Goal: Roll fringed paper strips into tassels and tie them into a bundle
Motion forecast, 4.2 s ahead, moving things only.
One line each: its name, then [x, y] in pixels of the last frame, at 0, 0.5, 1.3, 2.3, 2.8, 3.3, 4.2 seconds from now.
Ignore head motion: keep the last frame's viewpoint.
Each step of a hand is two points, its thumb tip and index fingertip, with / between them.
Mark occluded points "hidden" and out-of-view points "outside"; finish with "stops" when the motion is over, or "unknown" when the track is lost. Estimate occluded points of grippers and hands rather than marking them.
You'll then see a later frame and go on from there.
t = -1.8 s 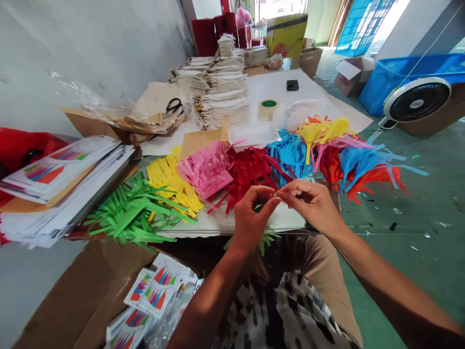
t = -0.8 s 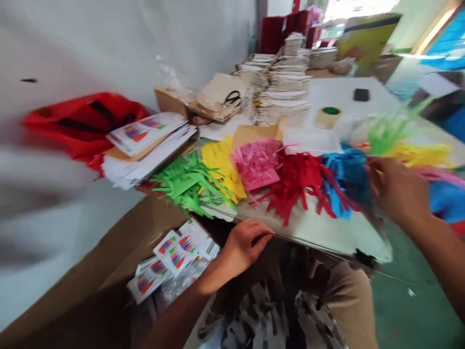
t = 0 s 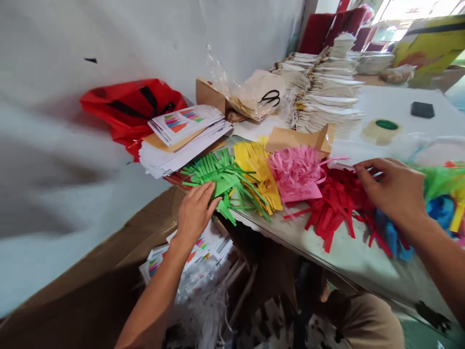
left hand: [218, 198]/[218, 188] [218, 191]/[219, 192] [197, 200]/[201, 201] [203, 192]/[207, 190] [204, 188]/[208, 191] [206, 184]/[208, 192] [208, 186]/[209, 192]
right hand: [358, 170]/[355, 169] [276, 201]/[273, 202] [191, 299]/[193, 308] [217, 188]/[218, 189] [214, 189]/[215, 191] [216, 190]/[215, 191] [218, 194]/[215, 194]

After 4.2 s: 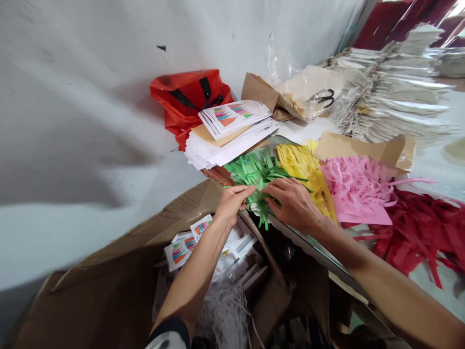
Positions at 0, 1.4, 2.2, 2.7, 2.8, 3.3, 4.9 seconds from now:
light green fringed paper strip: hidden [263, 194] [266, 190] [266, 188] [266, 186] [264, 183] hidden
left hand: [260, 187]/[255, 192] [263, 183]/[253, 195] [272, 189]/[262, 199] [265, 185]/[254, 199] [261, 187]/[253, 201] [262, 193]/[253, 176] [296, 198]/[293, 183]
right hand: [267, 196]/[263, 196] [271, 188]/[272, 193] [276, 189]/[274, 186] [273, 190]/[272, 192] [279, 188]/[276, 192] [284, 177]/[281, 177] unknown

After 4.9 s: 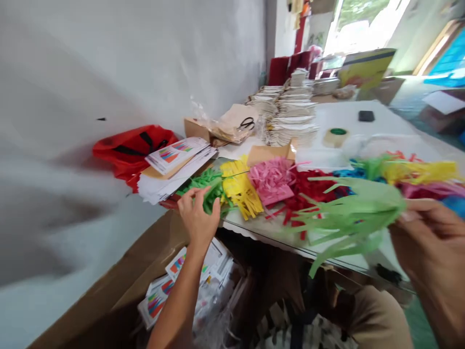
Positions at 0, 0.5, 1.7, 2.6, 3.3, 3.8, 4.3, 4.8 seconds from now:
light green fringed paper strip: hidden [418, 281] [375, 256] [362, 251] [367, 253] [365, 252] [356, 253] [357, 251]
left hand: [220, 200]/[215, 191] [429, 291]/[434, 296] [369, 293]/[376, 259] [348, 255]/[347, 257] [352, 257]/[346, 266] [345, 243]/[334, 252] [336, 243]/[327, 246] [338, 241]/[341, 231]

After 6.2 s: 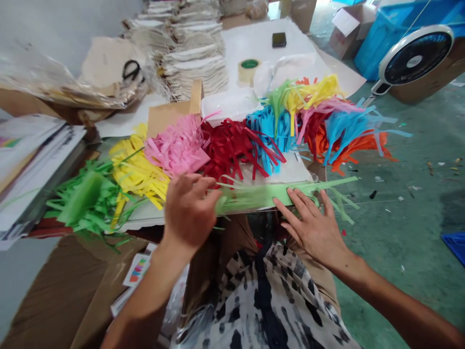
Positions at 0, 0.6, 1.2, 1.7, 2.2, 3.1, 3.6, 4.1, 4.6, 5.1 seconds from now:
light green fringed paper strip: [262, 197] [272, 194] [265, 196] [275, 198] [272, 197] [271, 197] [282, 196] [284, 199] stops
left hand: [227, 199]/[240, 195] [272, 222]/[280, 200] [247, 218]/[254, 205] [262, 206]/[265, 202] [256, 192]/[250, 196] [258, 191]/[248, 191] [283, 223]/[284, 199] [278, 217]/[282, 204] [271, 208]/[274, 203] [265, 199]/[261, 202]
right hand: [284, 222]/[276, 201] [348, 189]/[344, 181] [293, 214]/[281, 200] [297, 205]/[291, 202] [290, 196]/[296, 201] [292, 215]/[281, 197] [292, 216]/[284, 199] [297, 214]/[287, 202] [303, 207]/[300, 206] [302, 201]/[304, 203]

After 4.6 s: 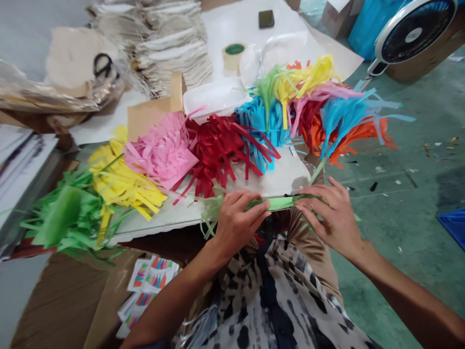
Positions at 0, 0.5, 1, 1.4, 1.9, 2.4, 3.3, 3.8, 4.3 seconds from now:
left hand: [267, 210]/[269, 204] [260, 201]/[256, 203] [259, 197]/[253, 202] [270, 205]/[280, 202] [270, 211]/[282, 205] [271, 207]/[274, 207] [272, 212]/[273, 213] [270, 206]/[266, 208] [256, 204]/[252, 207]
right hand: [301, 206]/[297, 205] [299, 200]/[302, 201] [298, 197]/[302, 198] [298, 204]/[286, 200] [304, 215]/[291, 203] [294, 204]/[291, 202] [298, 210]/[293, 208] [296, 203]/[296, 203] [297, 202]/[299, 203]

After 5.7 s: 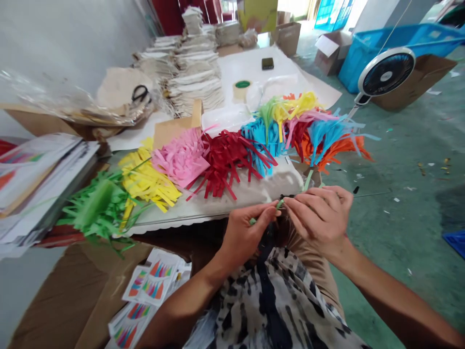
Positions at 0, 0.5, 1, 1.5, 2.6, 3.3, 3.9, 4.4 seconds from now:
light green fringed paper strip: [278, 207] [276, 233] [256, 218] [228, 200] [222, 205] [224, 209] [224, 210] [244, 214]
left hand: [276, 211]/[282, 208] [282, 205]/[277, 207] [267, 191]/[262, 195] [243, 177]/[240, 179] [220, 174]/[223, 177] [224, 178]/[227, 181] [227, 181]/[228, 183] [237, 188]/[237, 188]
right hand: [289, 206]/[282, 204] [280, 194]/[282, 201] [264, 182]/[267, 188] [231, 121]/[232, 121] [229, 119]/[234, 116] unknown

